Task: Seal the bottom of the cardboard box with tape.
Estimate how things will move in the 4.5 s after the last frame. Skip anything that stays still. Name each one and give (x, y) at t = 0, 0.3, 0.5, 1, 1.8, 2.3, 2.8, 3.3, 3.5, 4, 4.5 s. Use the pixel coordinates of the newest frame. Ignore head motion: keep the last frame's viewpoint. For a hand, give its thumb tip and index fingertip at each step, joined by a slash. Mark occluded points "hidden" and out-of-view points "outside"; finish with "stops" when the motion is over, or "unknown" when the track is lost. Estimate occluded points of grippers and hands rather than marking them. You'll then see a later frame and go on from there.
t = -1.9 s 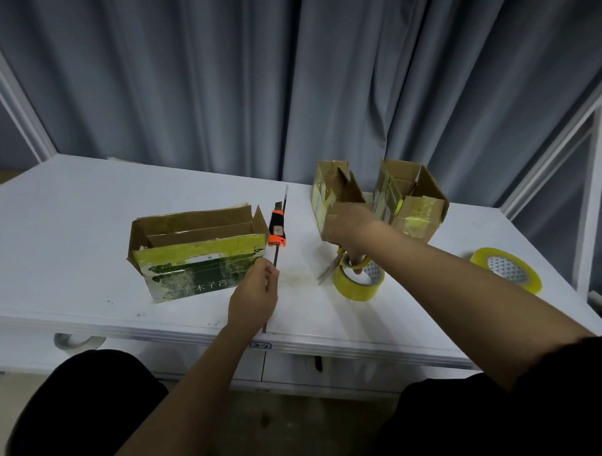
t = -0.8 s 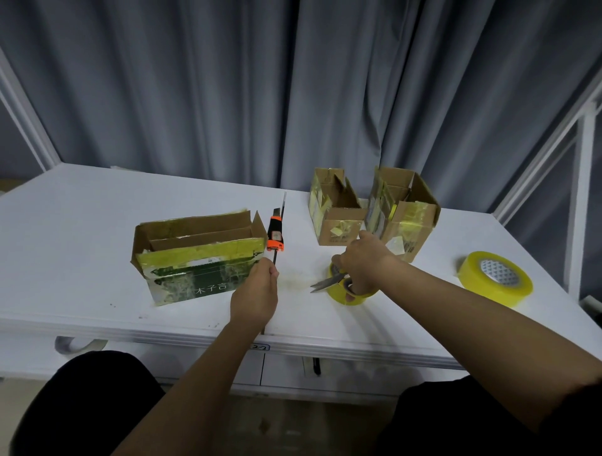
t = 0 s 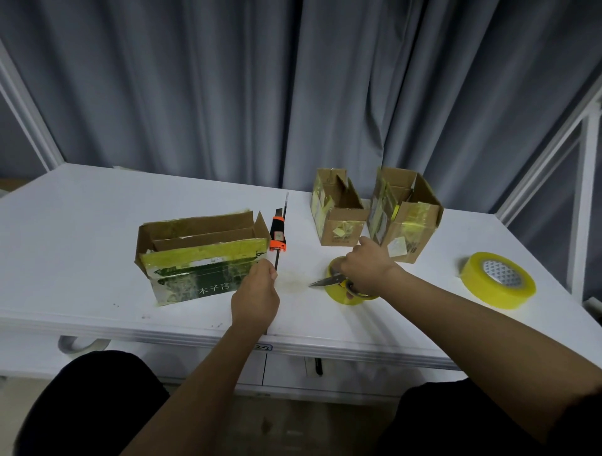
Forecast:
small yellow tape roll: (347, 284) (347, 284) (347, 284) (335, 276) (313, 278) (314, 275) (314, 268) (314, 269) (313, 266) stops
yellow-handled scissors: (341, 279) (339, 282) (338, 284) (339, 265) (345, 268) (345, 264) (341, 270) (344, 264) (345, 262) (349, 256) (343, 246)
left hand: (258, 287)/(271, 280) (254, 293)/(268, 283) (251, 298)/(263, 286) (266, 242)/(268, 242) (282, 205)/(302, 192) (275, 212)/(294, 193) (298, 206)/(300, 206) (313, 256)/(293, 208) (314, 255)/(301, 204) (320, 269)/(314, 211) (318, 266)/(314, 207)
right hand: (345, 272)/(342, 266) (341, 280)/(338, 267) (343, 274)/(337, 264) (340, 260)/(338, 243) (327, 298)/(357, 267) (327, 288)/(357, 264) (322, 292)/(350, 265) (328, 283)/(356, 263) (328, 285)/(358, 265) (336, 285)/(361, 258) (335, 273)/(348, 247)

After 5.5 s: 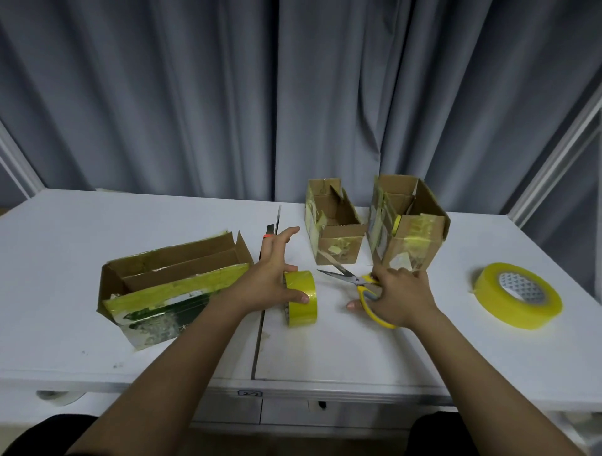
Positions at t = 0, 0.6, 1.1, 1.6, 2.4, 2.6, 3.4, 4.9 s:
green printed cardboard box: (174, 291) (174, 291) (174, 291) (174, 291) (174, 291) (174, 291) (174, 291) (188, 286)
small yellow tape roll: (301, 299) (319, 302) stops
yellow-handled scissors: (360, 284) (385, 259) (375, 266) (354, 288) (387, 333) stops
cut strip of clear tape: hidden hidden (302, 256) (308, 276) (286, 268) (251, 267) (226, 267) (212, 253)
left hand: (311, 300)/(302, 227) (331, 315)/(298, 259) (312, 284)/(277, 233) (297, 270)/(289, 272) (261, 257)/(263, 261) (220, 259)/(222, 261) (122, 333)/(124, 308) (227, 267)/(207, 238)
right hand: (345, 303)/(376, 282) (369, 277)/(407, 258) (368, 287)/(399, 263) (341, 302)/(374, 277) (301, 288)/(312, 260) (282, 273)/(283, 271) (239, 244)/(230, 248) (210, 239)/(206, 244)

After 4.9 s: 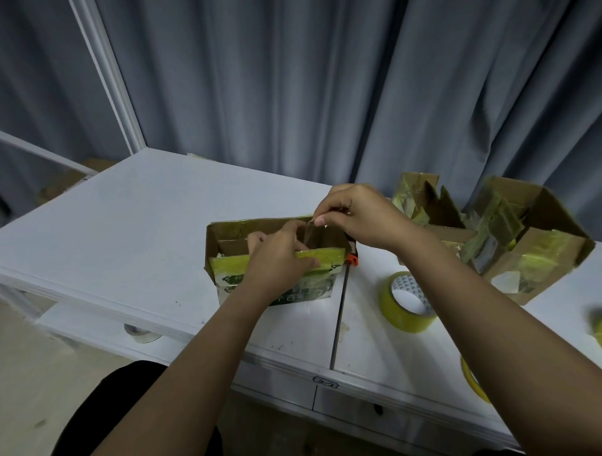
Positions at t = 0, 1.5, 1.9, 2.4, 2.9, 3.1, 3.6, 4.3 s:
cut strip of clear tape: (311, 232) (321, 243) (320, 246) hidden hidden hidden hidden hidden
left hand: (323, 250)/(304, 216) (317, 253)/(290, 200) (303, 275)/(314, 257) (316, 272)/(313, 269) (316, 266)/(310, 271) (319, 268)/(309, 268) (294, 273)/(274, 238) (219, 266)/(223, 237)
right hand: (315, 217)/(310, 221) (332, 268)/(342, 227) (331, 267)/(338, 229) (336, 280)/(332, 269) (331, 272)/(333, 286) (328, 272)/(331, 280) (323, 278)/(320, 275) (309, 229)/(299, 231)

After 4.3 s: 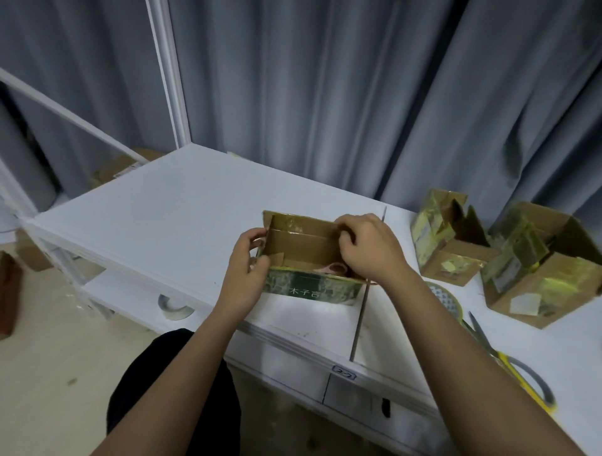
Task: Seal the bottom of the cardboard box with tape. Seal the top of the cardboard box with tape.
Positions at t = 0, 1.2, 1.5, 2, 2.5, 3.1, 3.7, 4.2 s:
green printed cardboard box: (309, 260) (312, 257) (314, 258) (313, 265) (312, 266) (322, 276) (403, 302) (418, 307)
small yellow tape roll: (442, 305) (442, 305) (442, 305) (442, 305) (442, 305) (431, 304) (502, 283) (496, 267)
left hand: (261, 254)/(268, 229) (270, 214)/(278, 246) (276, 210)/(259, 221) (323, 250)/(301, 242) (330, 285)/(313, 231) (340, 291)/(323, 241) (415, 318)/(411, 268) (417, 257)/(416, 229)
right hand: (344, 230)/(334, 231) (367, 270)/(345, 254) (352, 265)/(349, 246) (348, 262)/(352, 258) (360, 265)/(357, 260) (421, 320)/(417, 308) (490, 264)/(488, 266) (486, 282)/(482, 244)

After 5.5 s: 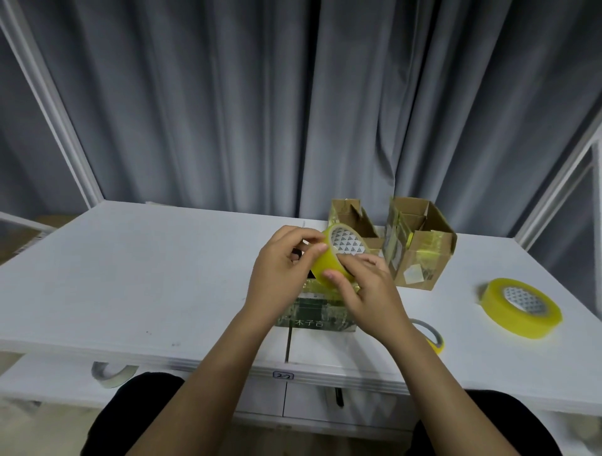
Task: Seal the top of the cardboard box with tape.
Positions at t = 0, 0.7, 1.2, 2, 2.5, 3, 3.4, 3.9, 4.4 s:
small yellow tape roll: (340, 256) (329, 274) (332, 278) (337, 273) (366, 250) (351, 241) (341, 233) (336, 248) (332, 264)
left hand: (324, 242)/(329, 236) (301, 256)/(305, 263) (313, 257)/(317, 256) (310, 241)/(318, 219) (295, 223)/(299, 201) (272, 237)/(268, 223) (280, 276)/(260, 228) (289, 289)/(270, 249) (284, 286)/(273, 261)
right hand: (329, 270)/(330, 263) (328, 281)/(330, 281) (336, 272)/(331, 280) (343, 264)/(348, 273) (347, 239)/(373, 247) (331, 227)/(331, 226) (319, 223)/(321, 224) (311, 239)/(312, 240) (305, 254)/(306, 257)

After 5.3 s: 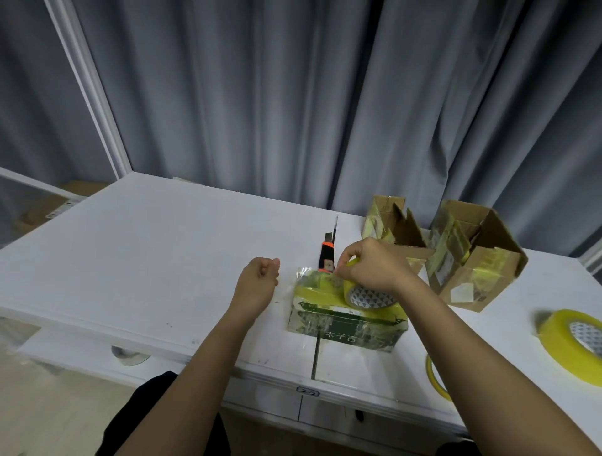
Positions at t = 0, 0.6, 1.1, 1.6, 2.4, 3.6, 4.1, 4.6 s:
green printed cardboard box: (346, 312) (346, 312) (346, 312) (346, 312) (341, 312) (347, 316) (350, 311) (305, 313)
small yellow tape roll: (369, 286) (367, 287) (353, 281) (345, 281) (345, 282) (351, 281) (401, 285) (363, 294)
left hand: (274, 255)/(276, 266) (291, 262)/(285, 274) (277, 265)/(271, 278) (275, 275)/(271, 288) (288, 297)/(289, 293) (339, 323)/(323, 264) (337, 320)/(325, 266) (291, 327)/(280, 261)
right hand: (335, 266)/(339, 272) (341, 254)/(339, 255) (332, 263)/(352, 260) (322, 265)/(343, 262) (320, 266)/(345, 263) (351, 259)/(352, 255) (374, 261)/(391, 272) (373, 272)/(366, 277)

